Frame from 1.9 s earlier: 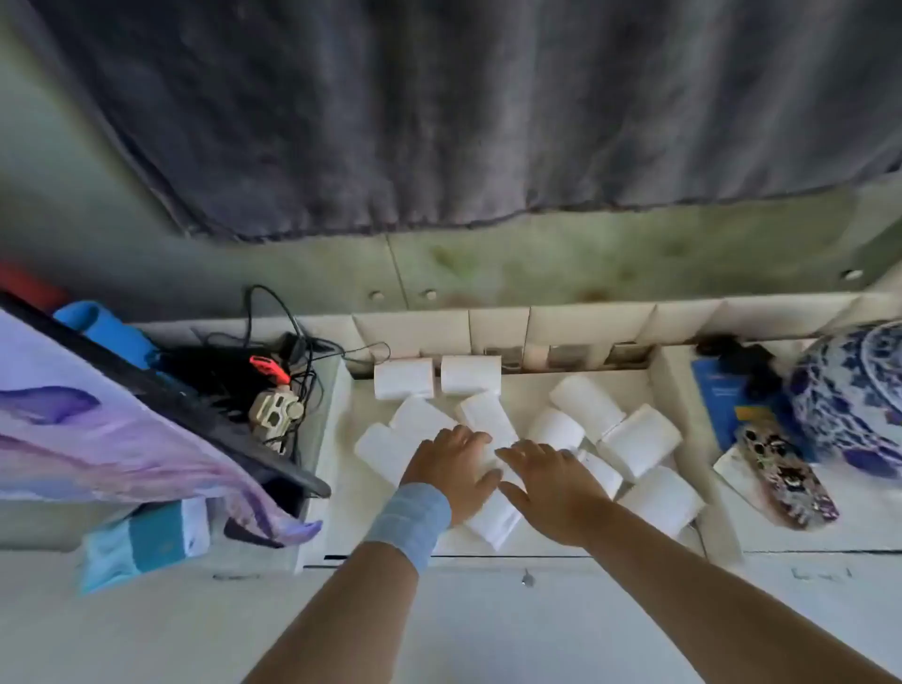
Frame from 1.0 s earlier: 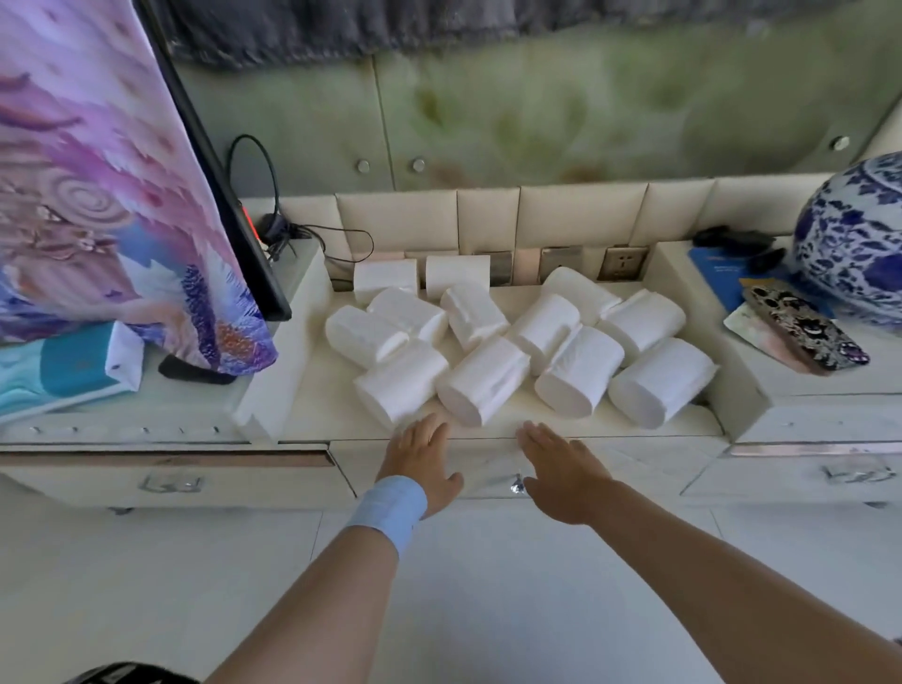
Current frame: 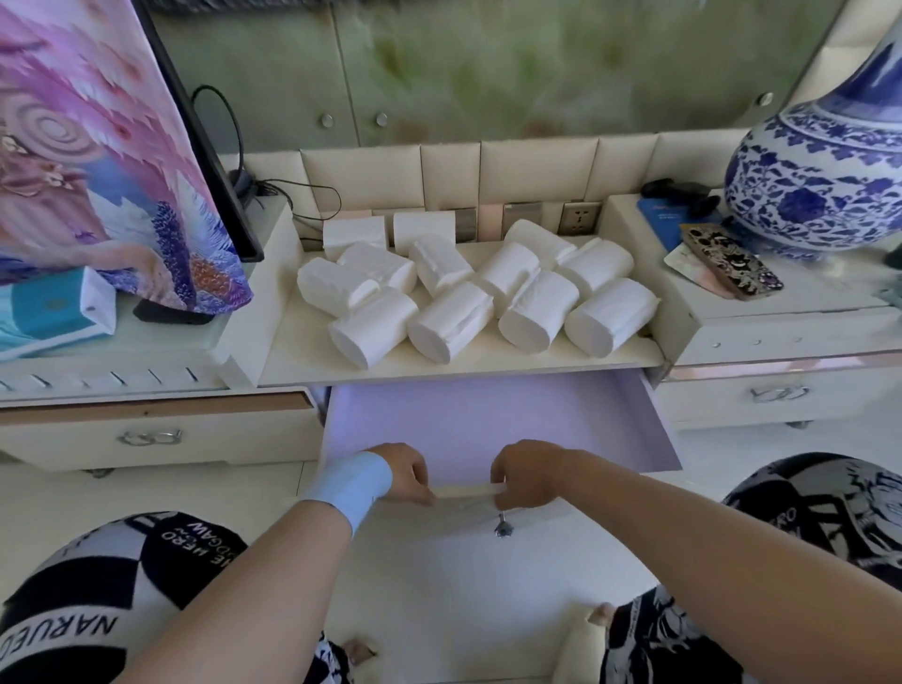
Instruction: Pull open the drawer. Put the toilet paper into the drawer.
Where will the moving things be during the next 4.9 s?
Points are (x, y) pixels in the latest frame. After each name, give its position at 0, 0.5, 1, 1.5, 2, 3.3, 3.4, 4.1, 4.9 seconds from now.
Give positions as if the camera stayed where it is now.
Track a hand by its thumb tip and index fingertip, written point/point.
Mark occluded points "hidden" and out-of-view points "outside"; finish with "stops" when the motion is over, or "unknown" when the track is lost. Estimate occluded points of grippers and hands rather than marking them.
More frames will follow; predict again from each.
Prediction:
white drawer with lavender interior: (496, 434) (499, 481) stops
white toilet paper roll: (451, 322) (451, 322) (458, 309) (445, 355) (396, 443) (365, 418) stops
white toilet paper roll: (374, 327) (374, 327) (374, 327) (374, 327) (374, 327) (380, 320) (383, 323) (427, 425) (416, 427)
left hand: (433, 497)/(420, 485) (449, 418)/(446, 419) (443, 329)/(434, 315) (432, 337)/(420, 339) (386, 430)/(371, 423) (359, 319)/(342, 312) (355, 316)/(340, 316) (395, 418)/(392, 405) (370, 441)/(375, 415)
right hand: (495, 501)/(498, 488) (478, 449)/(482, 455) (463, 321)/(479, 317) (432, 345)/(449, 365) (379, 446)/(404, 443) (397, 334)/(406, 327) (388, 328)/(400, 332) (401, 419)/(418, 422) (419, 410)/(438, 405)

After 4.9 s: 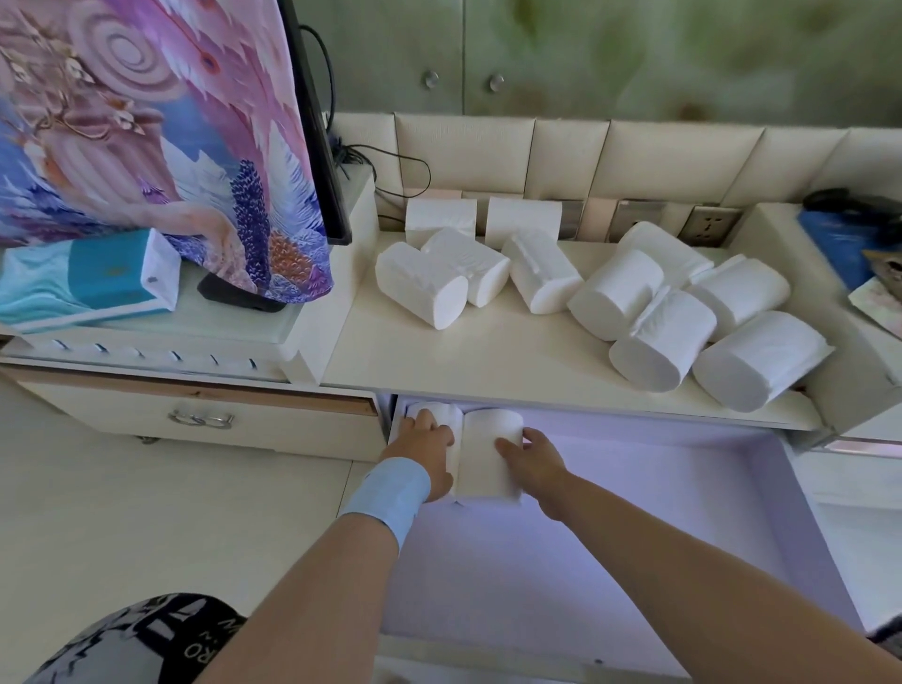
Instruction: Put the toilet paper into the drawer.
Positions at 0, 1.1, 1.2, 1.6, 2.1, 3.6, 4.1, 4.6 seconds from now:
white toilet paper roll: (490, 454) (528, 441) stops
white toilet paper roll: (662, 338) (680, 327) (675, 338) (648, 380) (591, 474) (614, 462) stops
white toilet paper roll: (761, 361) (761, 361) (761, 361) (761, 361) (761, 361) (761, 361) (768, 355) (684, 388)
left hand: (441, 469)/(447, 436) (658, 337)/(644, 340) (649, 329)/(631, 338) (653, 372)/(615, 361) (561, 459)/(556, 466) (668, 383)/(661, 395) (780, 363)/(748, 352) (685, 364)/(653, 363)
right hand: (499, 438)/(517, 431) (675, 351)/(698, 332) (687, 354)/(702, 342) (651, 364)/(651, 387) (583, 455)/(574, 462) (736, 392)/(711, 385) (770, 363)/(772, 376) (684, 385)/(692, 399)

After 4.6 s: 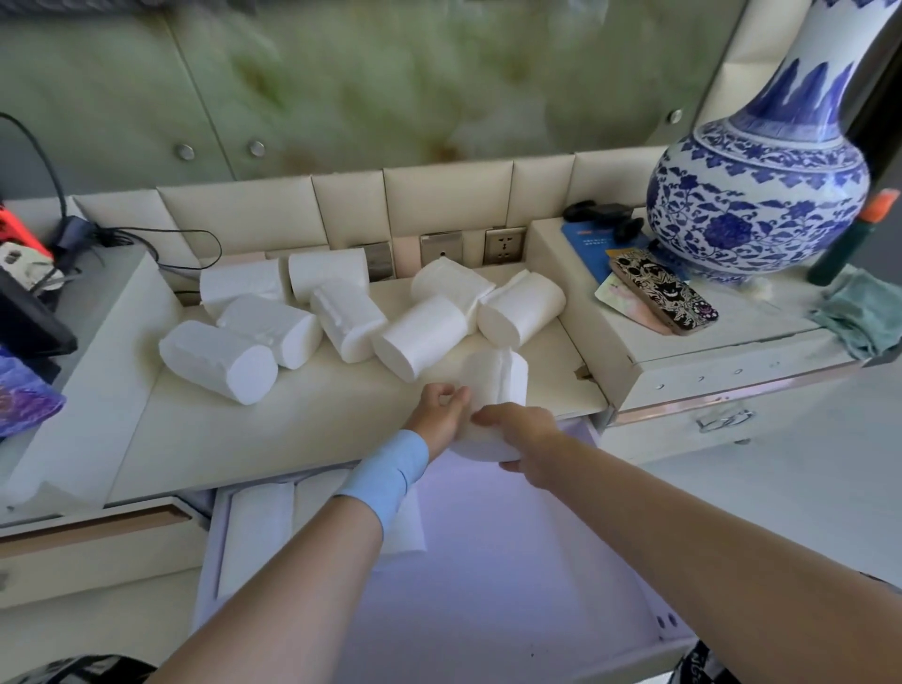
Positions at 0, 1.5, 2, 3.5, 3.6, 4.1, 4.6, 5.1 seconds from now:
white toilet paper roll: (492, 403) (437, 496) (446, 492) stops
white toilet paper roll: (419, 336) (419, 336) (427, 332) (527, 489) (514, 477) (496, 483) stops
left hand: (470, 388)/(455, 389) (387, 513)/(404, 482) (395, 361)/(388, 329) (456, 509)/(462, 475) (447, 508)/(456, 477) (434, 509)/(450, 480) (455, 493)/(461, 469) (478, 326)/(478, 311)
right hand: (467, 410)/(493, 414) (438, 501)/(459, 467) (444, 374)/(437, 362) (498, 496)/(542, 464) (486, 492)/(541, 452) (487, 501)/(524, 466) (490, 483)/(517, 463) (510, 330)/(529, 297)

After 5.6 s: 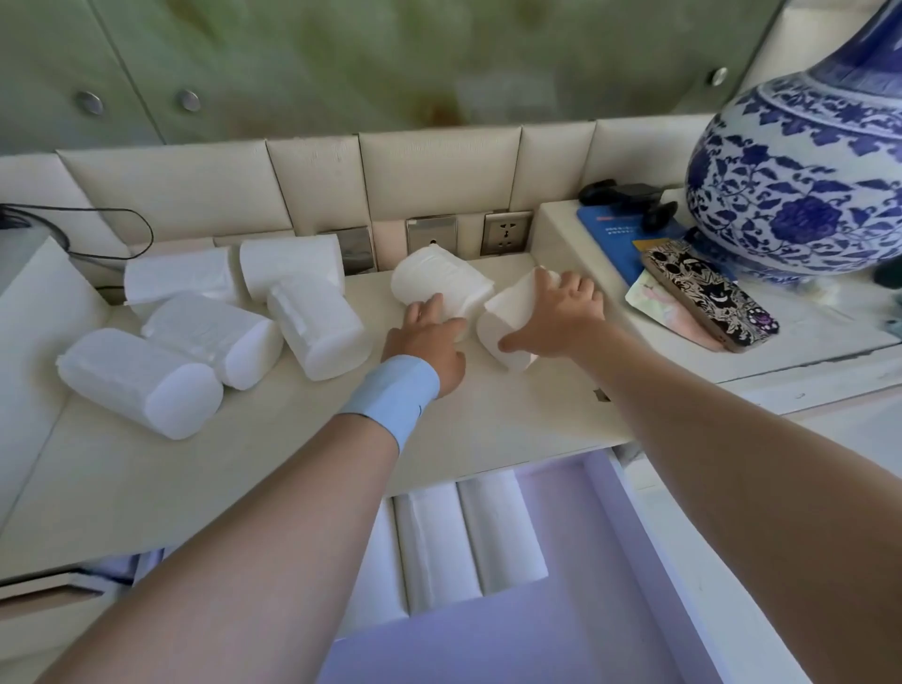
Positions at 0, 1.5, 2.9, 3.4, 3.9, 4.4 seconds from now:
white toilet paper roll: (519, 319) (613, 564) (551, 544) stops
white toilet paper roll: (318, 326) (318, 326) (318, 326) (312, 322) (340, 395) (260, 519)
left hand: (450, 348)/(465, 322) (543, 547)/(533, 515) (416, 418)/(433, 402) (312, 354)/(298, 329) (311, 394)/(317, 409) (192, 509)/(219, 518)
right hand: (501, 347)/(541, 278) (566, 553)/(593, 507) (482, 424)/(473, 422) (334, 347)/(342, 300) (303, 374)/(351, 389) (168, 577)/(217, 537)

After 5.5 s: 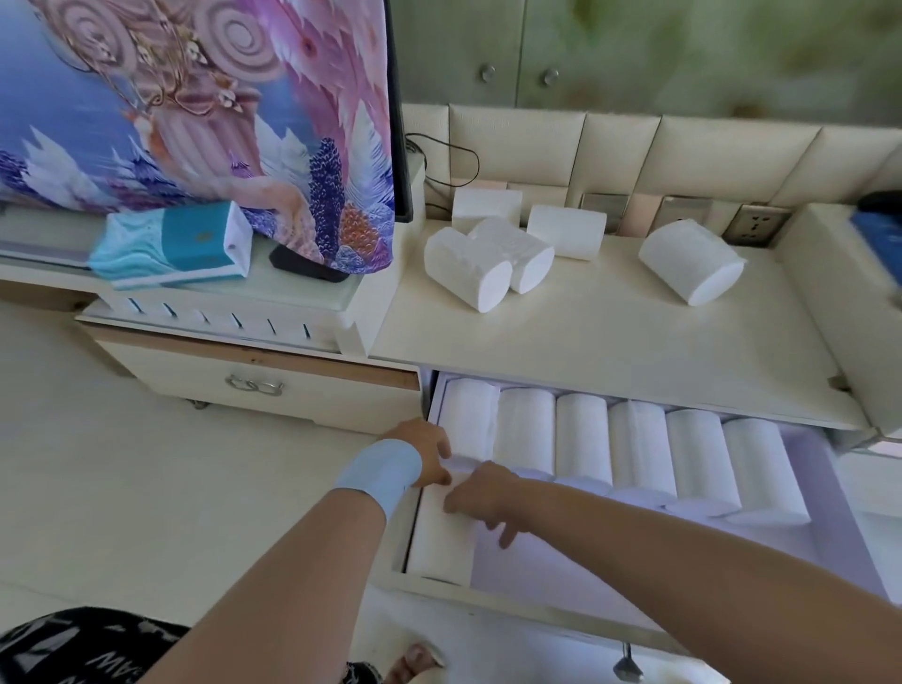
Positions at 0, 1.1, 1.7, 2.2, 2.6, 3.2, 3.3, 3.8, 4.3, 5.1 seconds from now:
white toilet paper roll: (467, 268) (468, 291) (524, 438) (540, 520) (507, 528) (505, 548) stops
white toilet paper roll: (514, 252) (514, 252) (514, 252) (514, 252) (514, 252) (514, 252) (514, 252) (514, 252) (508, 256) (535, 362)
left hand: (449, 472)/(448, 447) (461, 279)/(468, 304) (496, 422)/(478, 410) (470, 521)/(473, 475) (468, 515)/(475, 475) (501, 514)/(509, 487) (505, 505)/(512, 476) (506, 289)/(506, 274) (490, 253)/(471, 237) (527, 344)/(514, 318)
right hand: (453, 509)/(472, 504) (448, 301)/(496, 282) (499, 446)/(535, 432) (519, 550)/(557, 495) (479, 534)/(519, 532) (517, 542)/(539, 537) (521, 543)/(537, 539) (547, 301)/(550, 285) (524, 252)/(551, 241) (511, 376)/(524, 361)

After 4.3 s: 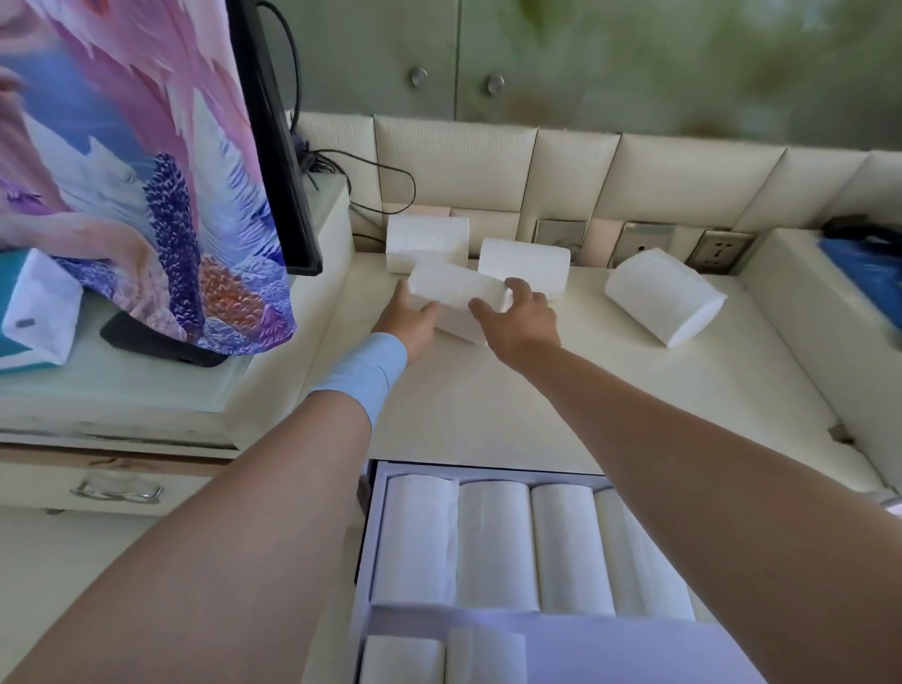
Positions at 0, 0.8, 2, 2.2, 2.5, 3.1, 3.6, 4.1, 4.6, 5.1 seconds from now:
white toilet paper roll: (458, 299) (505, 446) outside stops
white toilet paper roll: (665, 296) (665, 296) (665, 296) (665, 296) (665, 296) (658, 288) (624, 320) (611, 472) outside outside
left hand: (436, 300)/(411, 278) (495, 434)/(474, 393) outside/(564, 649) outside/(570, 657) (578, 469)/(586, 471) (612, 316)/(601, 299) (616, 339)/(582, 303) (613, 418)/(569, 406) (689, 679)/(642, 626) outside/(589, 627)
right hand: (478, 298)/(509, 280) (478, 490)/(491, 447) outside/(614, 678) outside (629, 460)/(616, 465) (640, 336)/(685, 283) (618, 355)/(665, 327) (618, 486)/(599, 503) outside/(683, 642) outside

